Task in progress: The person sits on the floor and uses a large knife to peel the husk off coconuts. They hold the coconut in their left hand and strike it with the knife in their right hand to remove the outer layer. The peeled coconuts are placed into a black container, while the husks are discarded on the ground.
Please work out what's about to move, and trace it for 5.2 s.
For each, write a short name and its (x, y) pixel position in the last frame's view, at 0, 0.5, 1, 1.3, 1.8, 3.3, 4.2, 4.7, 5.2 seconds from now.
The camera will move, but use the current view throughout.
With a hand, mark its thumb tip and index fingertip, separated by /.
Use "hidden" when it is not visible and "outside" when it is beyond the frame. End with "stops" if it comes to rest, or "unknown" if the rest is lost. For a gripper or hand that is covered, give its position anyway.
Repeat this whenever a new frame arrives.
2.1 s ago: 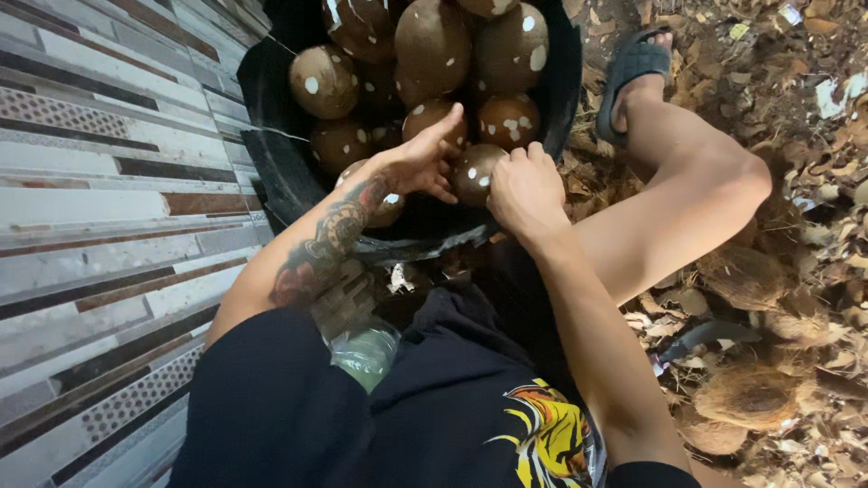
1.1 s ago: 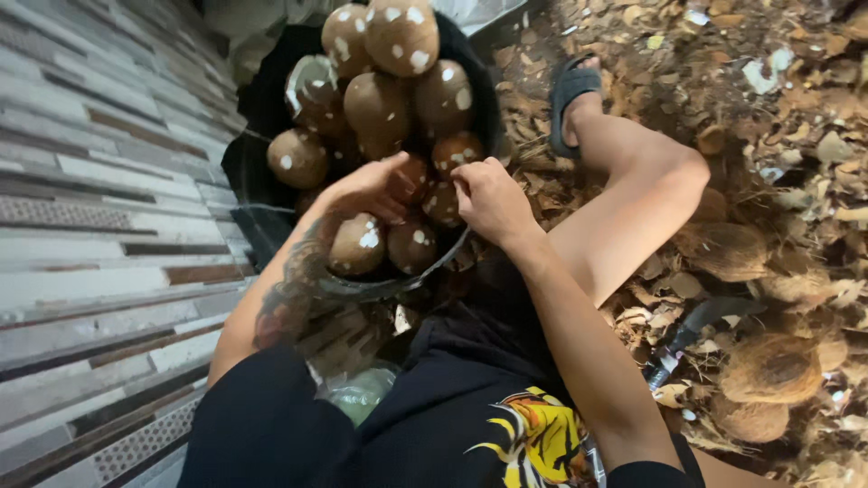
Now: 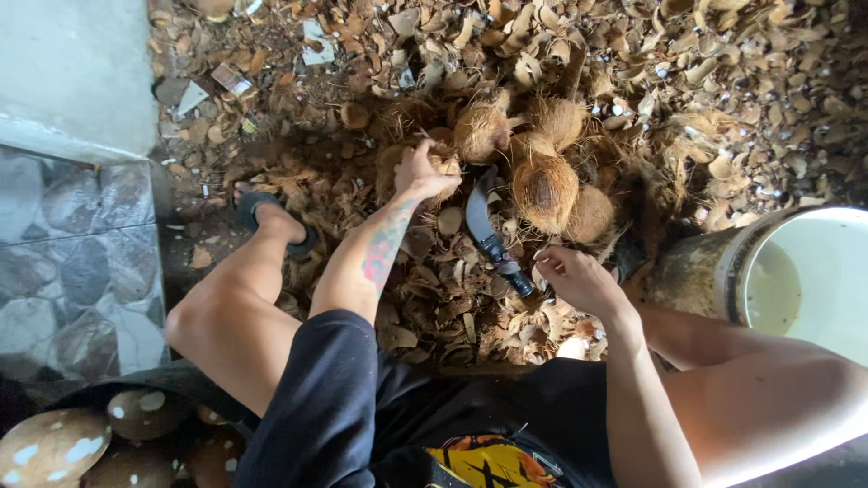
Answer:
brown fibrous coconut: (431, 171) (373, 205) (412, 244) (414, 241) (413, 244) (434, 277) (478, 345) (500, 309) (428, 268)
large curved knife with black handle: (487, 237) (487, 235) (581, 276) (465, 304) (470, 326) hidden hidden hidden (494, 263)
bunch of coconut husk fibers: hidden hidden hidden hidden hidden (499, 293) (546, 349) (737, 204) (756, 154)
left hand: (472, 186)/(446, 151) (330, 194)/(349, 181) (368, 227)/(391, 223) (370, 241)/(386, 229) (372, 243)/(382, 229) (374, 259)/(409, 245) (469, 318)/(502, 284) (445, 327)/(450, 298) (392, 267)/(420, 249)
right hand: (538, 274)/(535, 267) (504, 292)/(515, 258) (511, 354)/(520, 359) (465, 335)/(465, 351) (480, 372)/(485, 384) (503, 258)/(497, 238) (563, 236)/(550, 304) (855, 161)/(798, 170) (839, 186)/(801, 123)

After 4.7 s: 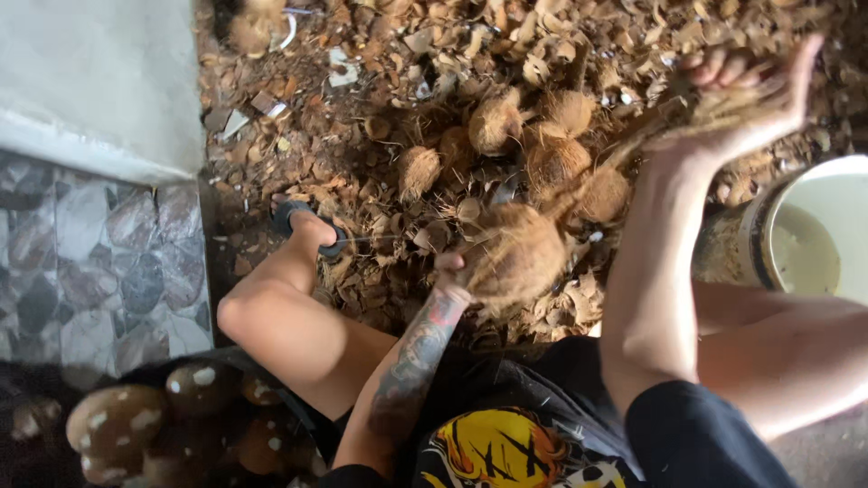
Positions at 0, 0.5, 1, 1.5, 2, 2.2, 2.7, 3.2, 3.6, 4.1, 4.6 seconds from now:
brown fibrous coconut: (513, 253) (446, 241) (437, 242) (463, 270) (451, 240) (436, 224) (423, 227) (439, 238) (435, 238) (444, 245) (441, 242)
large curved knife with black handle: hidden (504, 215) (504, 215) (504, 215) (504, 215) (504, 215) (498, 223) (547, 303) (483, 286) (475, 288) (500, 281)
bunch of coconut husk fibers: (716, 113) (747, 95) (689, 102) hidden hidden hidden hidden hidden hidden hidden hidden
left hand: (463, 276)/(464, 245) (413, 241)/(438, 225) (404, 219)/(431, 204) (461, 238)/(469, 231) (416, 225)/(442, 221) (401, 226)/(425, 215) (379, 214)/(402, 200) (412, 228)/(427, 225) (408, 227)/(423, 220) (415, 235)/(422, 235) (410, 226)/(427, 220)
right hand: (818, 54)/(770, 76) (836, 113)/(789, 62) (646, 123)/(645, 128) (478, 261)/(472, 262) (664, 151)/(669, 154) (627, 185)/(647, 181) (504, 273)/(527, 264) (512, 334)/(518, 333) (519, 344)/(527, 347) (508, 345)/(524, 372) (512, 327)/(523, 362)

